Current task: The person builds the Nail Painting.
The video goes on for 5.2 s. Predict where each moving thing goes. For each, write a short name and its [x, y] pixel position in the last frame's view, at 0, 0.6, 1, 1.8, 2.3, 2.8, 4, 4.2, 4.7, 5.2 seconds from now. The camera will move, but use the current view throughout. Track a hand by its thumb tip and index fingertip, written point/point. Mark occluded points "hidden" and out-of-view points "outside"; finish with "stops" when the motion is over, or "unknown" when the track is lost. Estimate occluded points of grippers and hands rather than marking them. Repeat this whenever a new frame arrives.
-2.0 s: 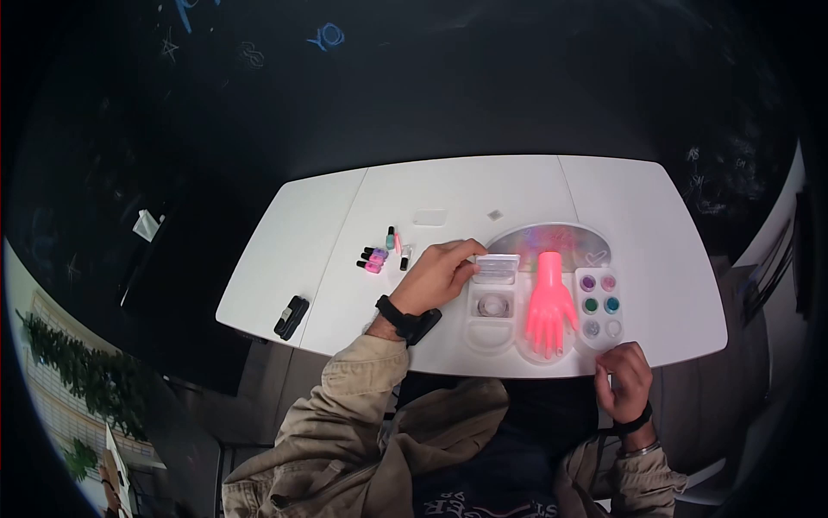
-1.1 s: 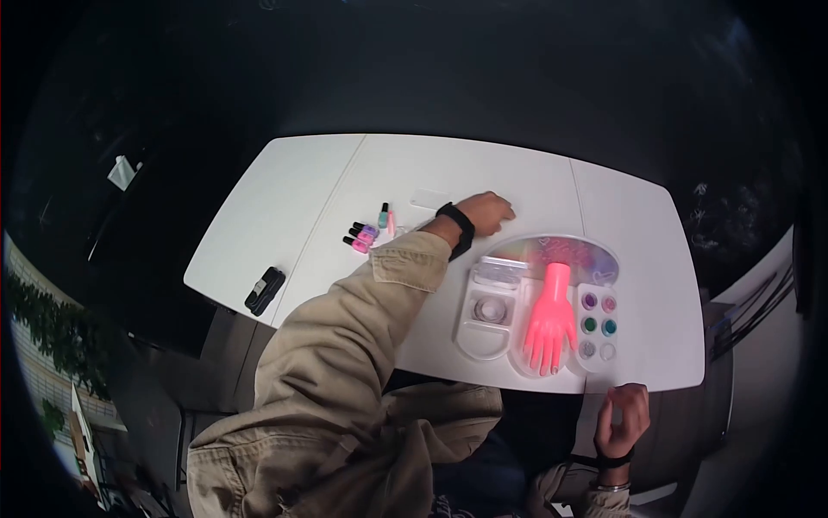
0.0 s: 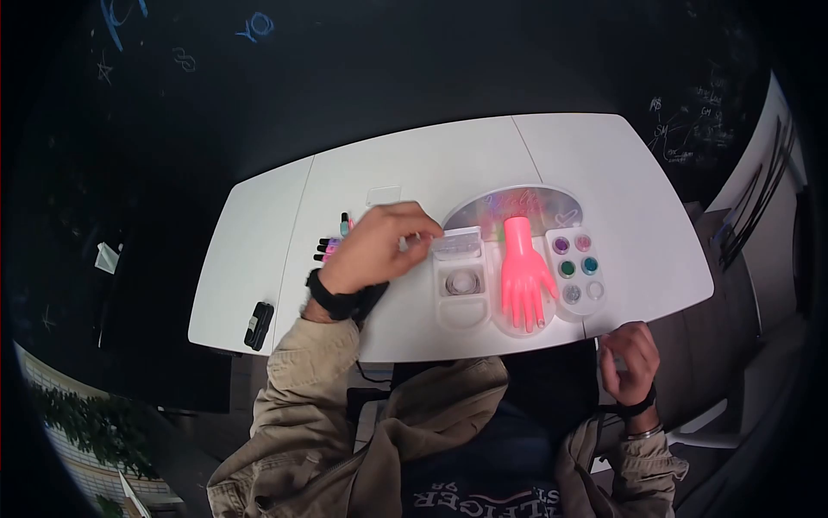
clear plastic lid: [383, 196] [383, 196] [383, 196] [383, 196] [383, 196] [398, 179] [485, 307] [550, 338] [557, 342] [465, 310]
left hand: [426, 240]/[438, 232] [441, 241]/[442, 231] [433, 252]/[434, 242] [440, 272]/[437, 265] [392, 220]/[388, 216] [388, 198]/[400, 176] [474, 343]/[467, 296] [524, 371]/[518, 344] [525, 373]/[535, 362] [473, 329]/[486, 299]
right hand: [609, 346]/[608, 342] [593, 336]/[592, 331] [584, 331]/[583, 326] [578, 330]/[577, 325] [588, 334]/[586, 329] [606, 340]/[607, 336] [587, 358]/[595, 349] [563, 380]/[576, 354] [562, 350]/[567, 322] [547, 357]/[565, 319]

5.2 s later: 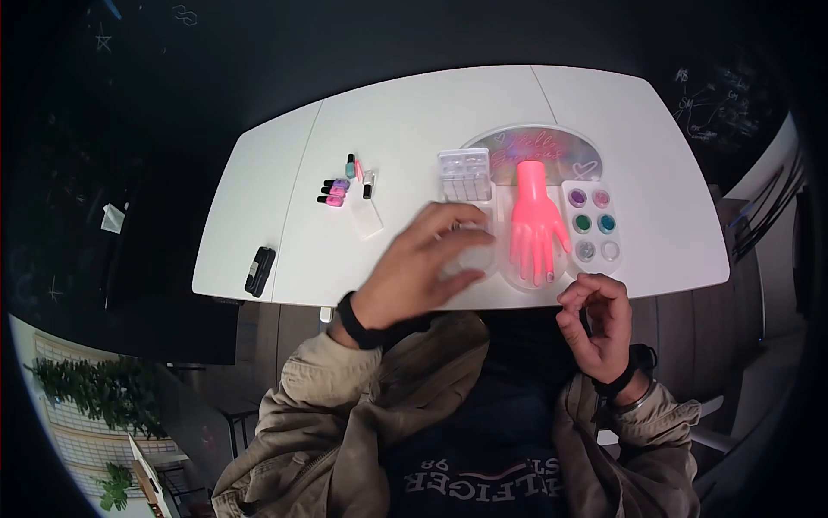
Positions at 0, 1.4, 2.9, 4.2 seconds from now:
clear plastic lid: [468, 253] [461, 224] stops
nail sticker sheet: [366, 219] [366, 219] [417, 152] [462, 169]
left hand: [477, 278]/[492, 243] [442, 242]/[447, 220] [374, 157]/[376, 147] [344, 147]/[335, 142]
right hand: [556, 316]/[578, 275] [558, 312]/[565, 297] [564, 312]/[571, 303] [594, 328]/[603, 323]

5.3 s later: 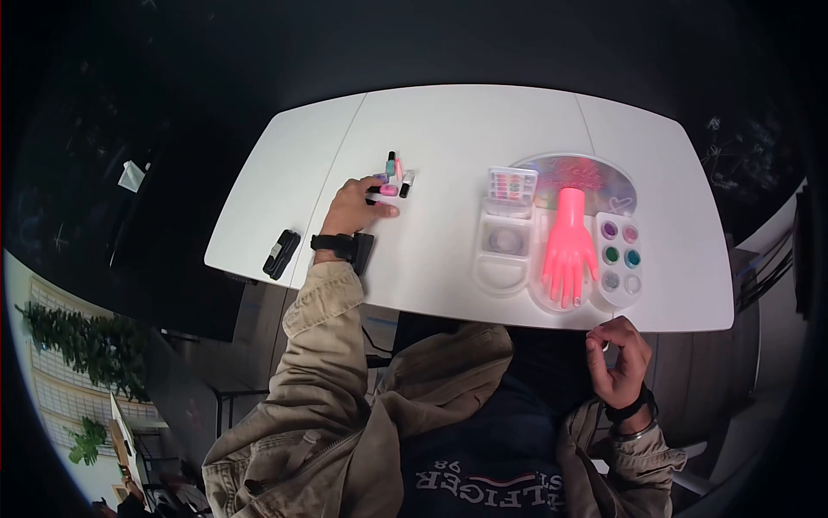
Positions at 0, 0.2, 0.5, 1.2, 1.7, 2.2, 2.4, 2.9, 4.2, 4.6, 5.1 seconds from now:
pair of pink nail polish bottles: [386, 190] [387, 199] [391, 203] [392, 205] [491, 248] [501, 270] [500, 268] [498, 263] stops
purple nail polish bottle: [380, 177] [380, 177] [380, 177] [380, 177] [380, 177] [380, 177] [380, 177] [380, 177] [394, 169] [532, 263] [521, 264]
left hand: [394, 213]/[379, 189] [397, 219]/[381, 198] [397, 217]/[384, 202] [397, 219]/[389, 202] [481, 253]/[496, 240] [495, 272]/[496, 266] [494, 271]/[492, 268] [495, 276]/[509, 251] [398, 177]/[394, 165] [517, 264]/[533, 252] [508, 275]/[527, 263]

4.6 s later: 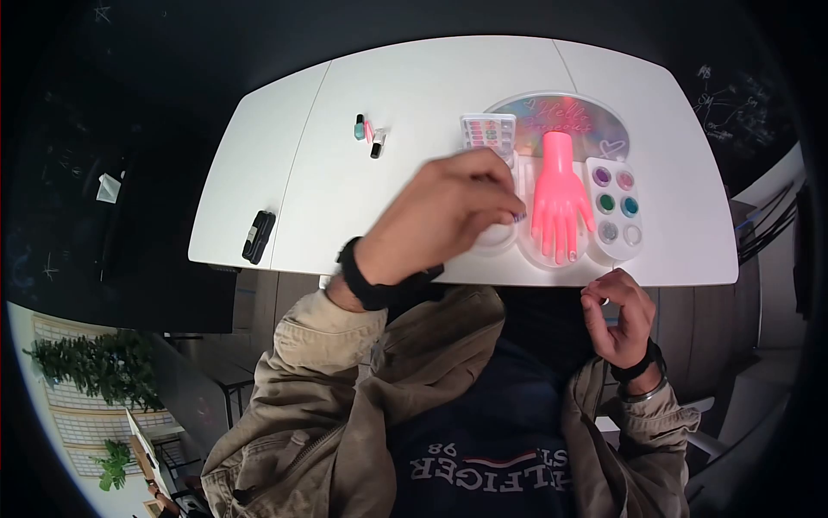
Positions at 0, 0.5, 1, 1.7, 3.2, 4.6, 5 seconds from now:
purple nail polish bottle: [516, 216] [503, 219] [494, 221] stops
teal nail polish bottle: [360, 127] [360, 127] [357, 134] [354, 142] [512, 220] stops
white nail polish bottle: [376, 145] [376, 145] [376, 145] [376, 145] [376, 145] [380, 141] [455, 147]
left hand: [500, 218]/[517, 204] [493, 232]/[514, 216] [407, 129]/[415, 117] [354, 150]/[353, 135] [504, 230]/[523, 216] [376, 149]/[368, 139] [446, 160]/[438, 137]

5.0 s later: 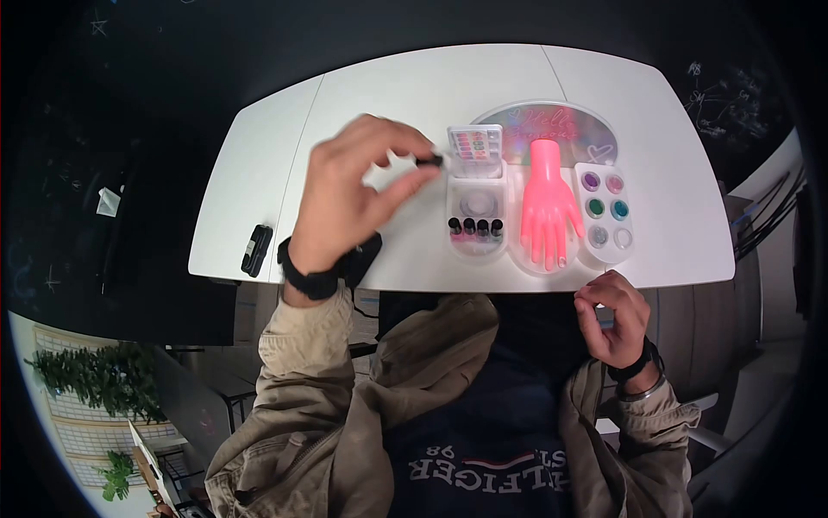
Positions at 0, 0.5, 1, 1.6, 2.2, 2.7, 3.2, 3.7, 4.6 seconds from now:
white nail polish bottle: [440, 161] [460, 208] [475, 246] stops
small pink nail file: [361, 143] [361, 143] [361, 143] [359, 149] [394, 131] [458, 167] stops
left hand: [431, 174]/[422, 152] [475, 258]/[477, 245] [471, 249]/[472, 235] [357, 150]/[359, 143] [402, 144]/[396, 125] [459, 170]/[460, 161] [445, 169]/[447, 158] [496, 382]/[498, 372] [476, 341]/[476, 334]
right hand: [579, 299]/[587, 293] [579, 300]/[586, 295] [579, 300]/[586, 295] [577, 301]/[583, 296] [574, 302]/[582, 296] [575, 304]/[582, 299] [571, 307]/[576, 303] [567, 314]/[574, 305] [542, 320]/[541, 314]

